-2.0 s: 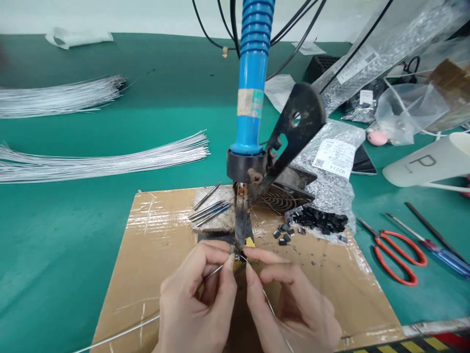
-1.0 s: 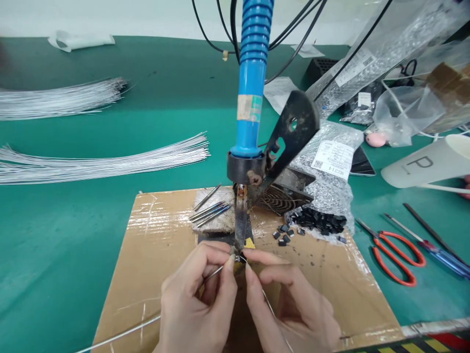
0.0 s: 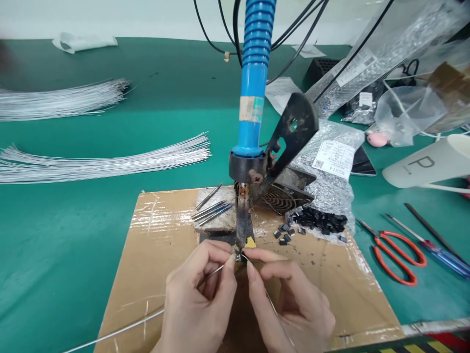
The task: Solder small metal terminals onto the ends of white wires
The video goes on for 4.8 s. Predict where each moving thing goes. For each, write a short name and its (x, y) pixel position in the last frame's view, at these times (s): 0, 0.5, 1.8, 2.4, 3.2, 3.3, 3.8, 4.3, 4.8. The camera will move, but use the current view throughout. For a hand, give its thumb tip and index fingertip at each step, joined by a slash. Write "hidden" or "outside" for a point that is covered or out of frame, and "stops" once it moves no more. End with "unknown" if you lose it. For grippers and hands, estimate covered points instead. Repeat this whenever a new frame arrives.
white wire pair with black terminal: (151, 317) (142, 320) (111, 312) (128, 312) (147, 327) (149, 327) (157, 322) (159, 316) (158, 316)
thin solder wire: (273, 306) (293, 309) (292, 287) (295, 289) (310, 302) (287, 304) (278, 315) (272, 309) (273, 309)
yellow sponge: (248, 244) (241, 256) (238, 252) (240, 256) (241, 254) (247, 244) stops
left hand: (234, 259)/(235, 273) (223, 280)/(221, 287) (203, 291)/(197, 291) (220, 276)/(221, 288) (230, 278)/(227, 289) (232, 276)/(230, 288) (238, 264)/(235, 279) (235, 257)/(237, 269) (236, 257)/(237, 268)
right hand: (255, 268)/(258, 280) (261, 251)/(260, 256) (255, 257)/(261, 262) (270, 260)/(265, 260) (270, 269)/(249, 260) (276, 274)/(266, 249) (257, 275)/(263, 290) (255, 275)/(258, 288) (257, 274)/(259, 284)

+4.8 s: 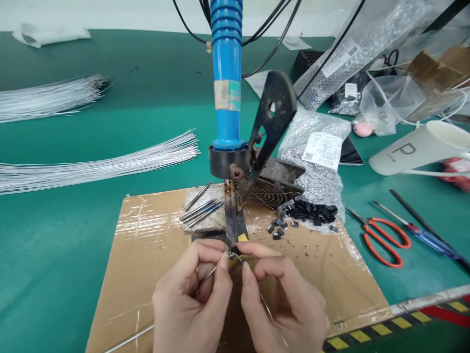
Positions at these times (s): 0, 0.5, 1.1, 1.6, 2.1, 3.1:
white wire pair with black terminal: (143, 330) (144, 331) (141, 332) (139, 335) (140, 334) outside
thin solder wire: (267, 308) (267, 307) (268, 309) (268, 310) (276, 309) (284, 326)
left hand: (228, 258)/(229, 269) (228, 257)/(229, 269) (226, 257)/(228, 271) (230, 258)/(232, 270) (227, 260)/(229, 271) (236, 306)/(230, 303)
right hand: (250, 273)/(251, 284) (248, 271)/(251, 287) (250, 273)/(252, 287) (249, 274)/(251, 286) (255, 264)/(258, 270) (246, 285)/(249, 309)

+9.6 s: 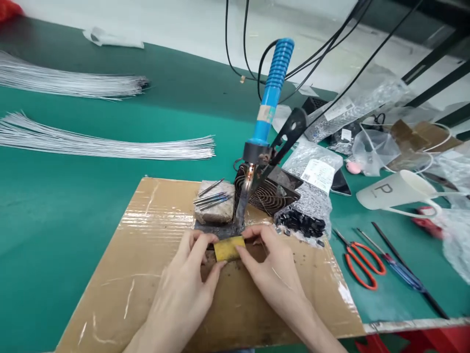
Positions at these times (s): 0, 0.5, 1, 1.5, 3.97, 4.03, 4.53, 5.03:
thin solder wire: (265, 282) (279, 256) (275, 269) (267, 274) hidden hidden hidden hidden
yellow sponge: (229, 248) (235, 234) (231, 246) (232, 239) hidden (437, 278) stops
red-handled scissors: (359, 258) (359, 258) (359, 258) (359, 258) (359, 258) (359, 255) (311, 325) (162, 296)
screwdriver with blue and red handle: (389, 259) (389, 259) (389, 259) (389, 259) (417, 266) (395, 270) (344, 338) (278, 279)
left hand: (216, 254)/(218, 244) (223, 240)/(229, 233) (221, 253)/(228, 246) (222, 248)/(233, 237) (208, 298)/(207, 287) (207, 299)/(207, 290) (254, 351)/(263, 314) (177, 288)/(167, 275)
right hand: (242, 244)/(243, 240) (246, 234)/(256, 233) (246, 250)/(252, 251) (245, 251)/(244, 253) (391, 264)/(390, 259) (368, 266)/(372, 258) outside/(313, 322) (273, 287)/(264, 273)

